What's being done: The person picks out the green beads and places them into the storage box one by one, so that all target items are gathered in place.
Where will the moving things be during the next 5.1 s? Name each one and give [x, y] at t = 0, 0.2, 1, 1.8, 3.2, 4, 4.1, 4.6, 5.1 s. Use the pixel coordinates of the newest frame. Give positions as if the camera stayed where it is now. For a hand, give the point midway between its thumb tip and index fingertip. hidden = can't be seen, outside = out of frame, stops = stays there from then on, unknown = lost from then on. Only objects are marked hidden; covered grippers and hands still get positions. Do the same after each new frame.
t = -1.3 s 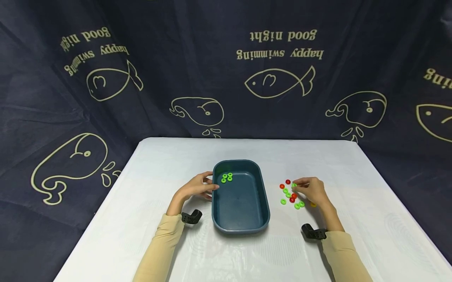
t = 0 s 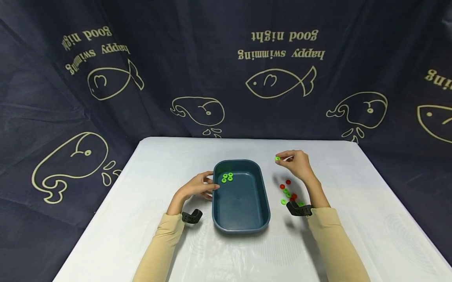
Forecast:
green ring bead: [278, 158] [271, 156] [239, 159] [227, 170] hidden [235, 176] stops
right hand: [278, 160] [271, 157] [238, 160] [226, 171] [233, 174] [241, 158] [242, 157] [254, 153] [271, 156]

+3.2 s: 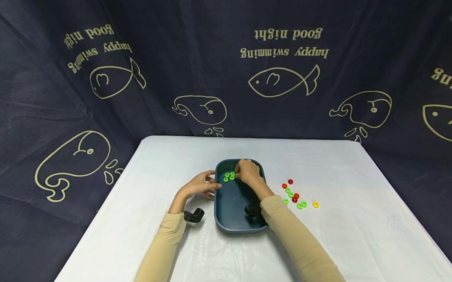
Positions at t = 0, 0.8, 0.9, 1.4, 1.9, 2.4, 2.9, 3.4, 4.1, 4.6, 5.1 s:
right hand: [235, 173] [243, 158] [245, 156] [256, 153] [274, 156] [287, 161] [292, 171] [291, 179] [289, 188] stops

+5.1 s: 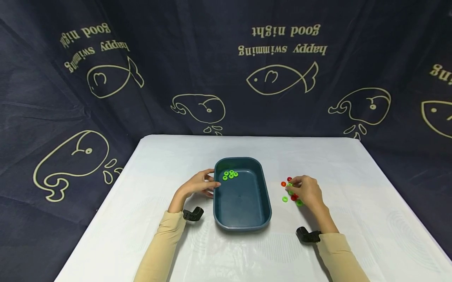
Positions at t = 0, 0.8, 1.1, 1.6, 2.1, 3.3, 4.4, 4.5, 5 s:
green ring bead: [290, 185] [287, 170] [284, 167] [271, 159] [257, 155] [230, 170] hidden hidden hidden
right hand: [289, 187] [288, 172] [284, 168] [271, 160] [256, 157] [228, 171] [226, 179] stops

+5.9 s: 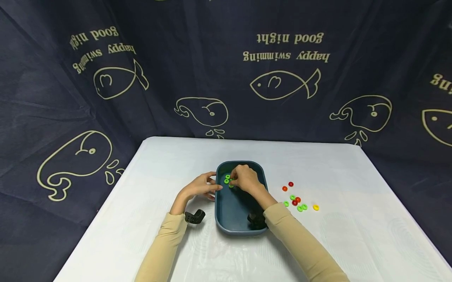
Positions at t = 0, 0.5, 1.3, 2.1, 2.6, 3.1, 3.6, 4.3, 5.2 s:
green ring bead: [292, 197] [292, 197] [292, 197] [292, 197] [292, 197] [292, 197] [292, 197] [293, 195] [293, 181]
right hand: [230, 181] [236, 172] [258, 164] [282, 171] [291, 179] [293, 187] [292, 194] [293, 197] [293, 183]

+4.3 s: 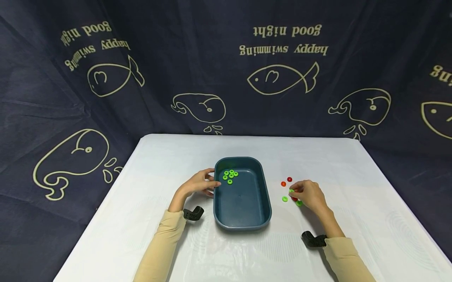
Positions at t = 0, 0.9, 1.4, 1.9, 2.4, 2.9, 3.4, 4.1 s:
green ring bead: [292, 191] [291, 177] [282, 167] [266, 159] [248, 158] [237, 161] [233, 168] hidden
right hand: [291, 193] [292, 179] [282, 169] [265, 161] [247, 158] [236, 162] [232, 169] [233, 180]

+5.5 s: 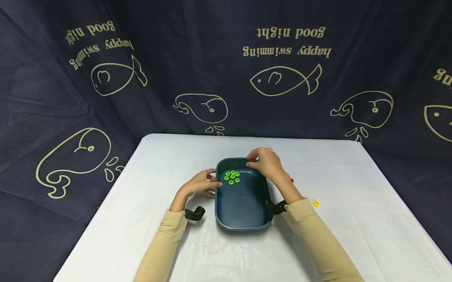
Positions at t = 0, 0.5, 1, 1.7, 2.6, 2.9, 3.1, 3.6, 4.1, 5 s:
green ring bead: [286, 200] [286, 200] [286, 200] [286, 200] [286, 200] [286, 199] [287, 197] [286, 183] [276, 168] [234, 164]
right hand: [247, 162] [263, 161] [284, 166] [293, 179] [285, 200] [286, 202] [286, 200] [287, 185] [275, 170] [233, 165]

